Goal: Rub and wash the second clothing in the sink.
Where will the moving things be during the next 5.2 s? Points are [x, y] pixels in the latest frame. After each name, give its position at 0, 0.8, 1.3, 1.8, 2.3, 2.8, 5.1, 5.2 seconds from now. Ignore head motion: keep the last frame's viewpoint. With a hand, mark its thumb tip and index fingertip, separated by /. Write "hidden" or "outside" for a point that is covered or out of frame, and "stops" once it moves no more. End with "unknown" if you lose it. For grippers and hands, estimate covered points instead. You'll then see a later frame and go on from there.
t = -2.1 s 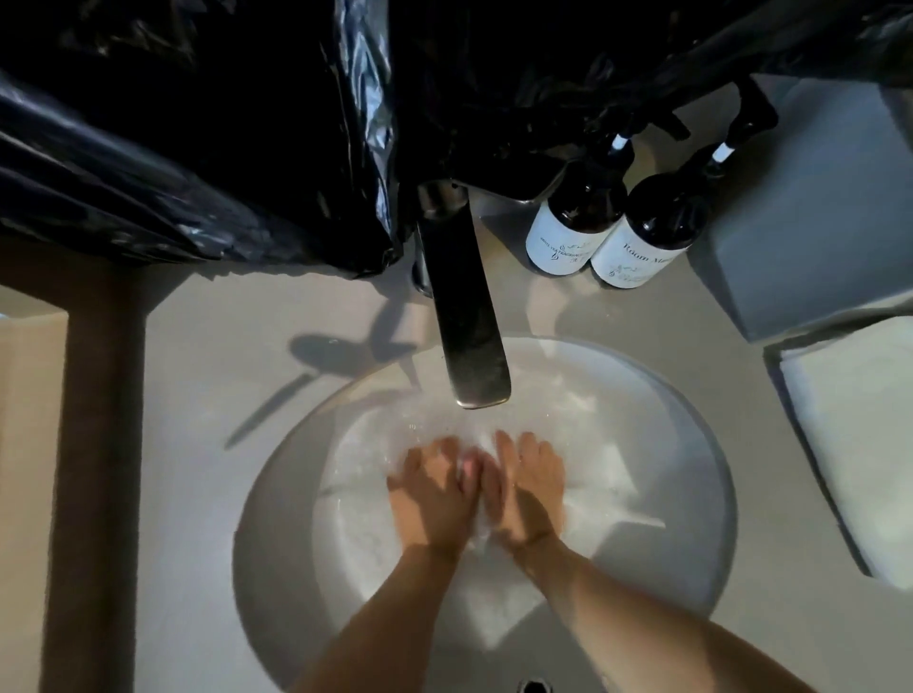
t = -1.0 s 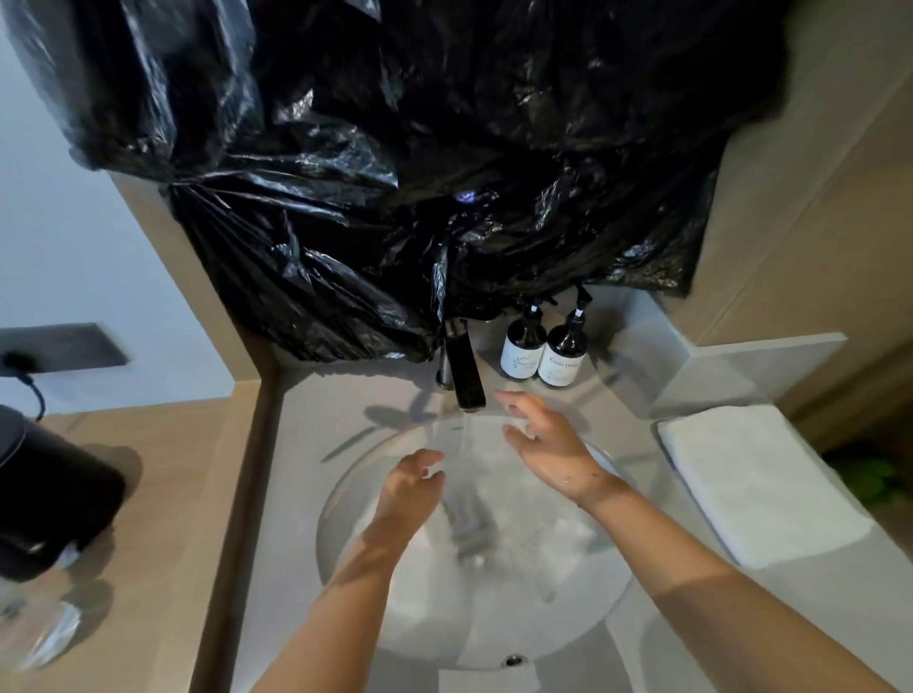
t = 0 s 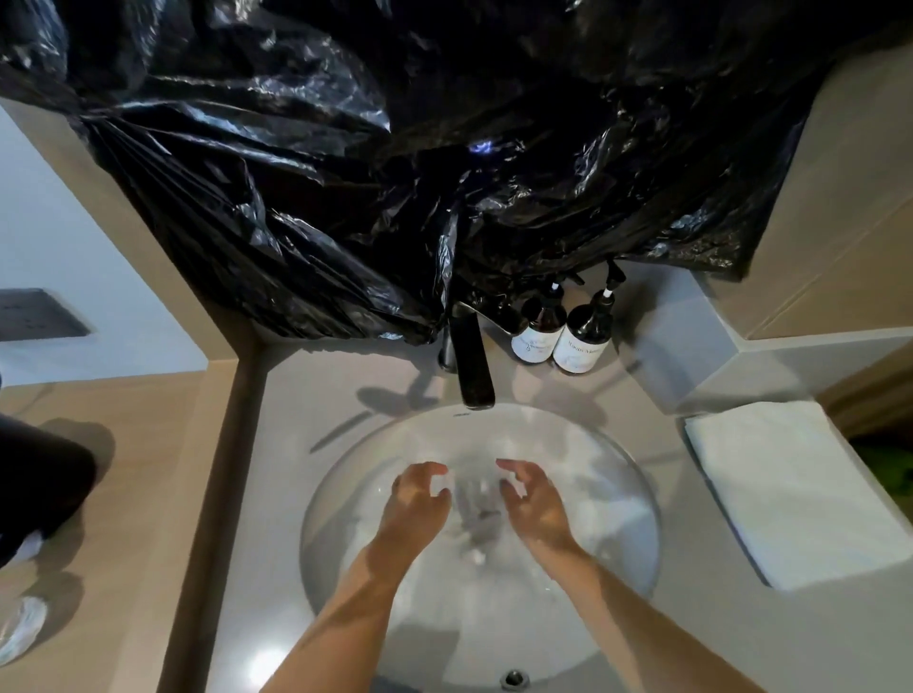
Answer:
white cloth garment: [482, 536] [469, 531] [477, 549] [501, 497] [525, 451] [485, 520] hidden [487, 535]
left hand: [439, 486]/[442, 461] [451, 514]/[443, 475] [481, 552]/[445, 517] [478, 430]/[461, 439] [491, 432]/[442, 408] [475, 530]/[459, 527] unknown
right hand: [512, 482]/[486, 472] [475, 569]/[477, 516] [510, 522]/[506, 528] [540, 410]/[547, 419] [576, 347]/[588, 365] [511, 529]/[506, 492] unknown

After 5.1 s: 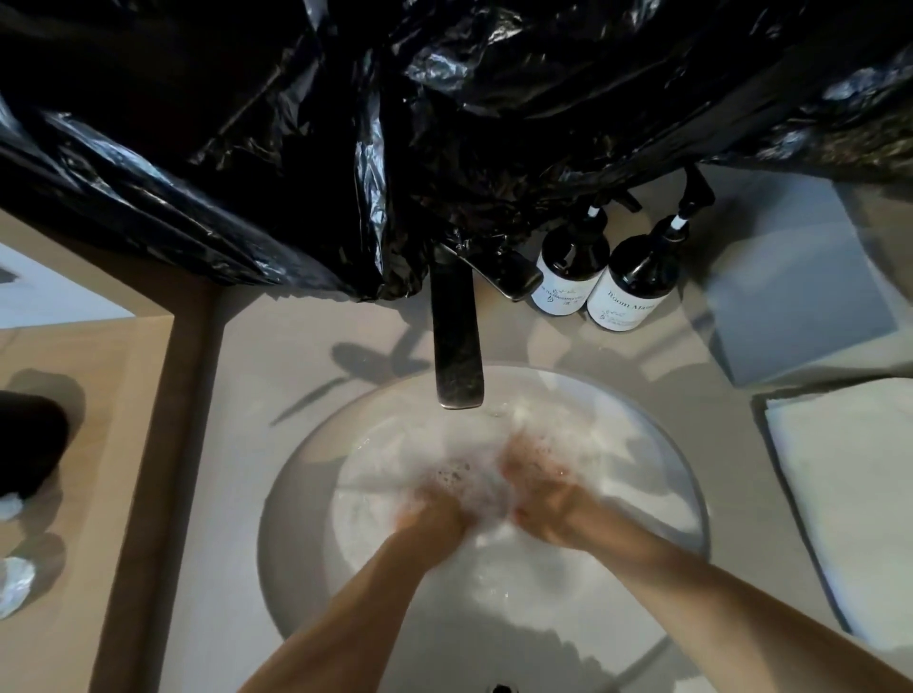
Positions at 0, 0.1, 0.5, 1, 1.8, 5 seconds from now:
white cloth garment: hidden [491, 511] [489, 533] [505, 682] [484, 546] hidden

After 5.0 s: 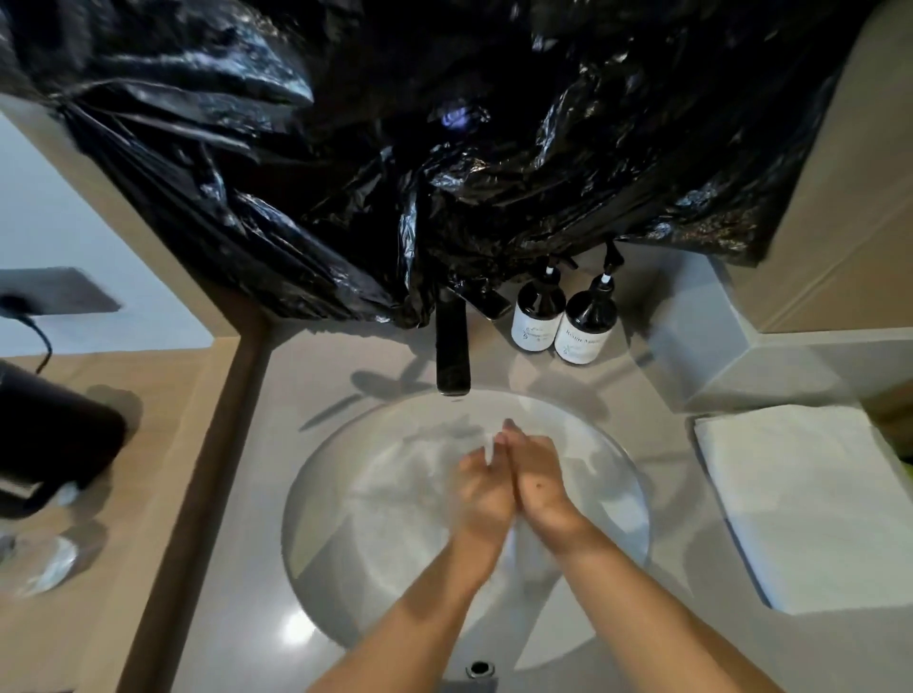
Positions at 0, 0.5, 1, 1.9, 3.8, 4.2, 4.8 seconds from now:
white cloth garment: hidden hidden [471, 500] [502, 496] hidden [498, 528] [442, 473]

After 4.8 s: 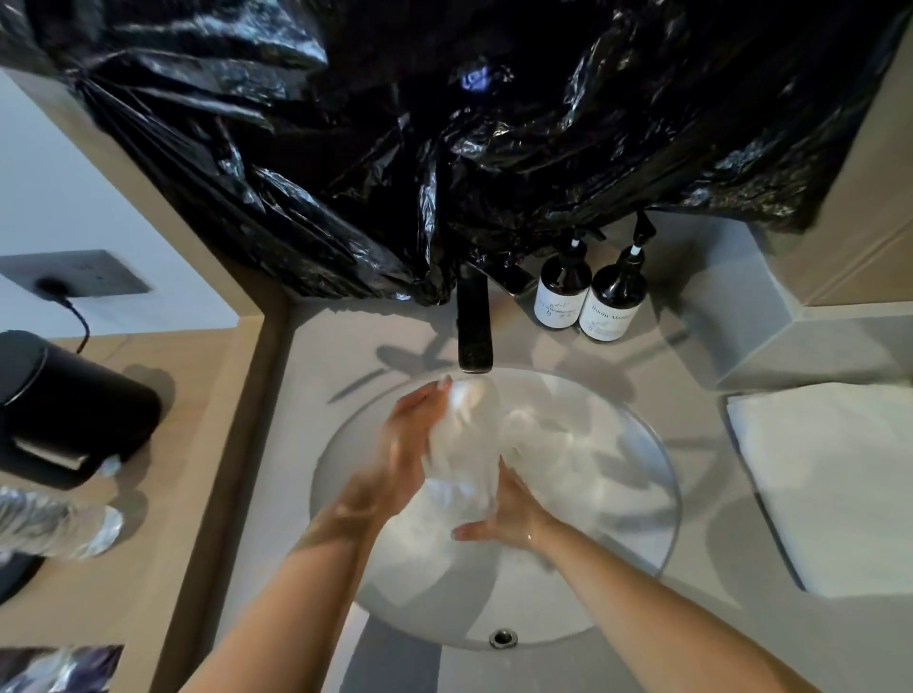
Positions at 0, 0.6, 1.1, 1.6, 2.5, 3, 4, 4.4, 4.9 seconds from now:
white cloth garment: [465, 450] [468, 470] [514, 415] [508, 479] [491, 486] [492, 505] [495, 506] [498, 505] [499, 488]
left hand: [455, 389]/[481, 401] [390, 437]/[393, 458] [550, 491]/[517, 417] [463, 494]/[466, 450] [510, 468]/[489, 472] [479, 466]/[472, 472] [496, 488]/[475, 496] [491, 476]/[483, 487] [468, 468]/[457, 464]
right hand: [443, 540]/[468, 445] [530, 480]/[527, 455] [528, 435]/[492, 393] [537, 501]/[537, 488] [493, 448]/[505, 450] [499, 481]/[494, 452] [503, 509]/[511, 510] [503, 479]/[505, 474] [504, 441]/[510, 459]

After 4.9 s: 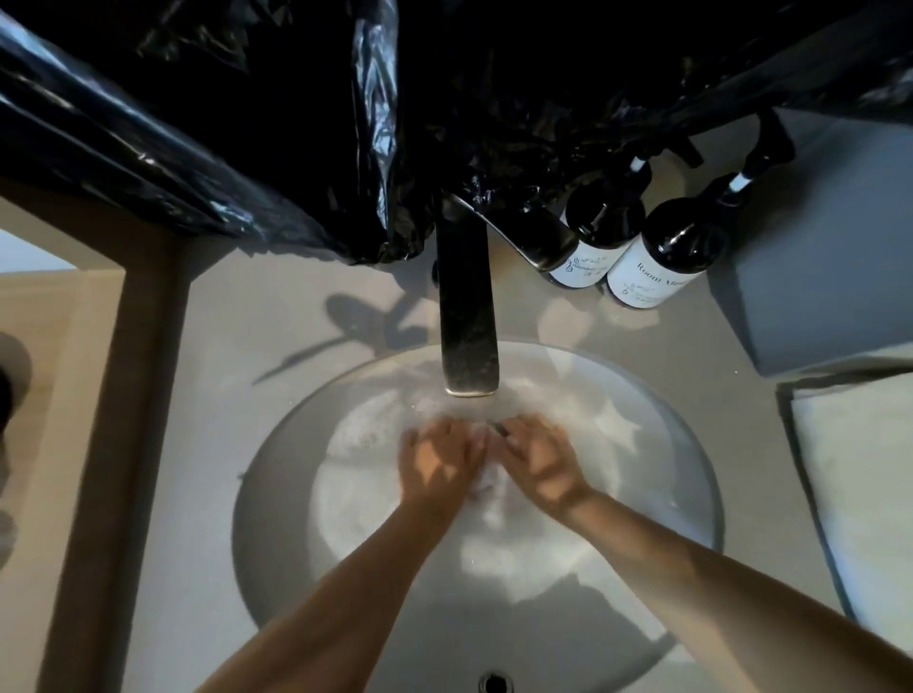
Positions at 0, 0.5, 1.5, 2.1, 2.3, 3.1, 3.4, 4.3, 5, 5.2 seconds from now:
white cloth garment: [485, 479] [485, 531] [492, 518] [483, 569] [477, 550] [489, 502] [492, 530] [479, 545] [480, 560] [479, 565]
left hand: [446, 451]/[433, 444] [482, 478]/[464, 474] [493, 458]/[470, 491] [464, 545]/[460, 518] [460, 505]/[453, 483] [475, 469]/[453, 492] [494, 520]/[469, 489] [468, 494]/[443, 516] [452, 512]/[456, 520] [458, 512]/[462, 512]
right hand: [493, 429]/[498, 441] [512, 478]/[511, 452] [502, 448]/[513, 472] [487, 568]/[497, 522] [466, 522]/[477, 454] [496, 473]/[496, 469] [513, 506]/[505, 466] [488, 482]/[490, 494] [457, 470]/[464, 459] [452, 476]/[458, 444]

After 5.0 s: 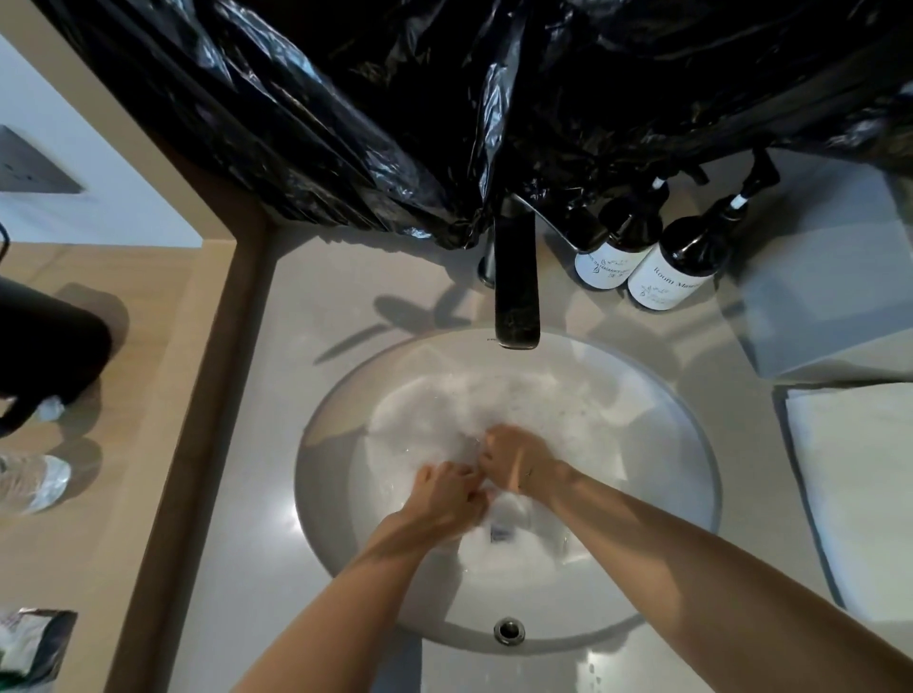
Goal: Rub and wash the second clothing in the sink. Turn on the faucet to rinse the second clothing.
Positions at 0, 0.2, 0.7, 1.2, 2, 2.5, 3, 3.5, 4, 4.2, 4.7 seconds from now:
white cloth garment: [499, 526] [497, 531] [504, 513] [504, 513] [504, 513] [504, 513] [504, 513] [504, 513] [508, 496] [508, 467] [507, 402]
left hand: [476, 483]/[477, 494] [481, 485]/[483, 489] [475, 473]/[477, 457] [448, 378]/[454, 353] [469, 390]/[480, 373] [449, 390]/[462, 378] [447, 386]/[457, 377] [535, 334]/[525, 364] [469, 346]/[480, 372] [473, 369]/[477, 377] [465, 339]/[477, 358]
right hand: [480, 451]/[486, 444] [476, 455]/[482, 430] [518, 449]/[505, 429] [563, 276]/[555, 309] [563, 272]/[554, 269] [477, 361]/[469, 381] [471, 311]/[479, 353] [542, 450]/[539, 446] [508, 513]/[506, 482] [510, 479]/[508, 442] [513, 423]/[515, 373]

